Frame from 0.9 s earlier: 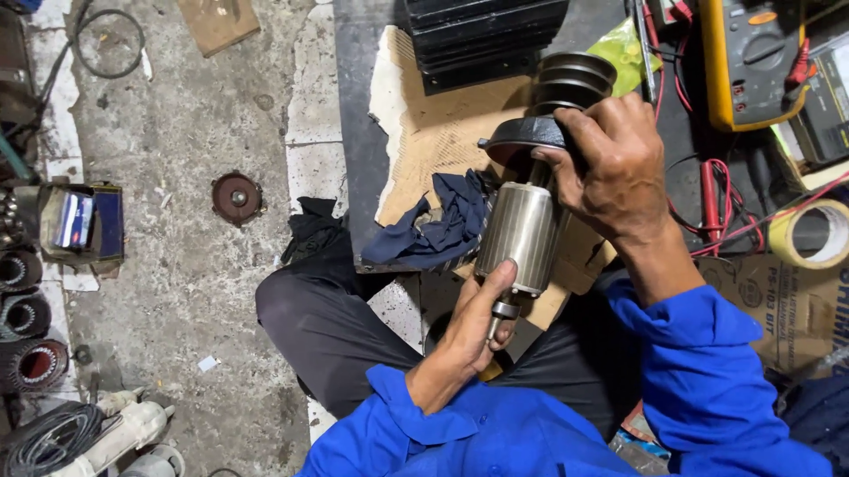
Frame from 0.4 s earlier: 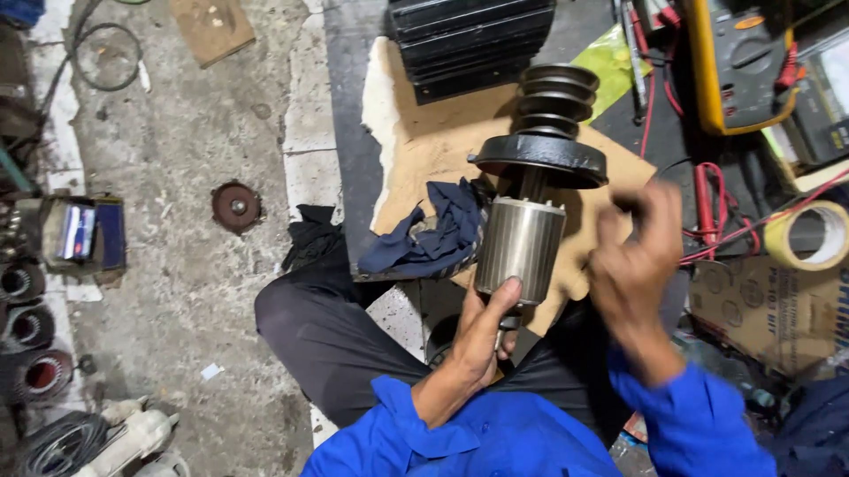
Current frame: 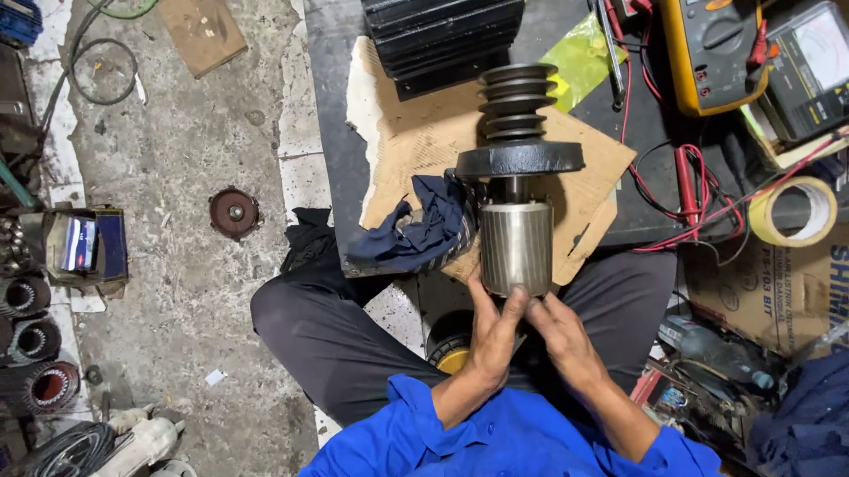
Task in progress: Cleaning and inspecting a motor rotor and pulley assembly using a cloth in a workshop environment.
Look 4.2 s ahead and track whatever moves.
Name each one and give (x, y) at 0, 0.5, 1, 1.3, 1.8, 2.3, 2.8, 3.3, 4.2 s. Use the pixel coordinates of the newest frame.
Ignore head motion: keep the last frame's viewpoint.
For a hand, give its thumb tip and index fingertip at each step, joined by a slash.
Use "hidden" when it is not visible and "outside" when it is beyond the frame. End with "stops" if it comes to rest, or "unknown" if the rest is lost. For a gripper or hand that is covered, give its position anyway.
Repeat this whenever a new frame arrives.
motor rotor with end cover and pulley: (516, 189) (530, 176) (527, 175) (523, 164) (525, 169) (523, 170) (514, 186) stops
left hand: (520, 292)/(493, 257) (548, 218)/(541, 187) (588, 154)/(580, 120) (584, 134)/(574, 103) (588, 140)/(577, 114) (585, 136)/(574, 107) (475, 221)/(468, 205) (525, 270)/(474, 211) (488, 257)/(475, 209)
right hand: (535, 305)/(513, 294) (529, 295)/(533, 294) (537, 290)/(542, 299) (544, 285)/(543, 280) (541, 287)/(541, 279) (545, 285)/(542, 277) (510, 299)/(514, 304) (493, 316)/(502, 292) (488, 331)/(512, 300)

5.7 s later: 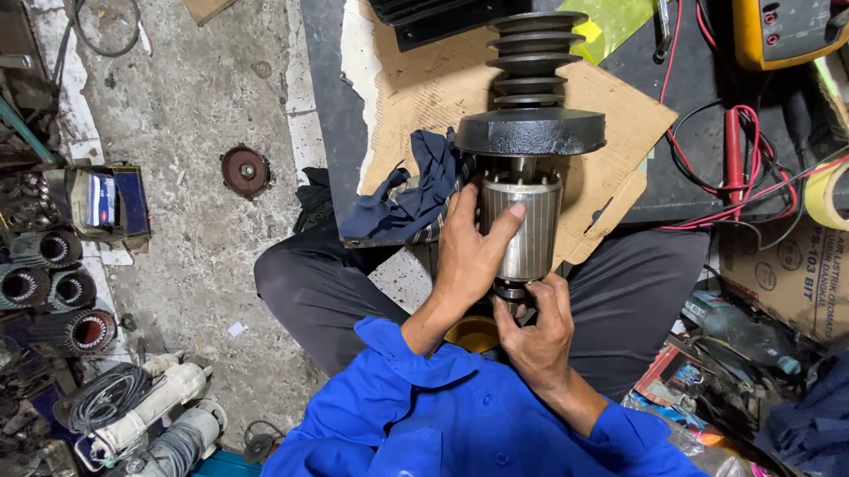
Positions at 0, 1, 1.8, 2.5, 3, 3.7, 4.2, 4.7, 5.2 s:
left hand: (522, 213)/(485, 191) (526, 214)/(488, 187) (512, 201)/(487, 193) (547, 250)/(482, 184) (546, 252)/(492, 193) (569, 254)/(489, 190) (535, 208)/(493, 190) (482, 202)/(490, 199) (542, 215)/(492, 189)
right hand: (500, 294)/(521, 288) (502, 295)/(520, 289) (500, 294)/(520, 291) (507, 299)/(516, 290) (510, 301)/(514, 294) (532, 304)/(535, 294) (522, 297)/(535, 292) stops

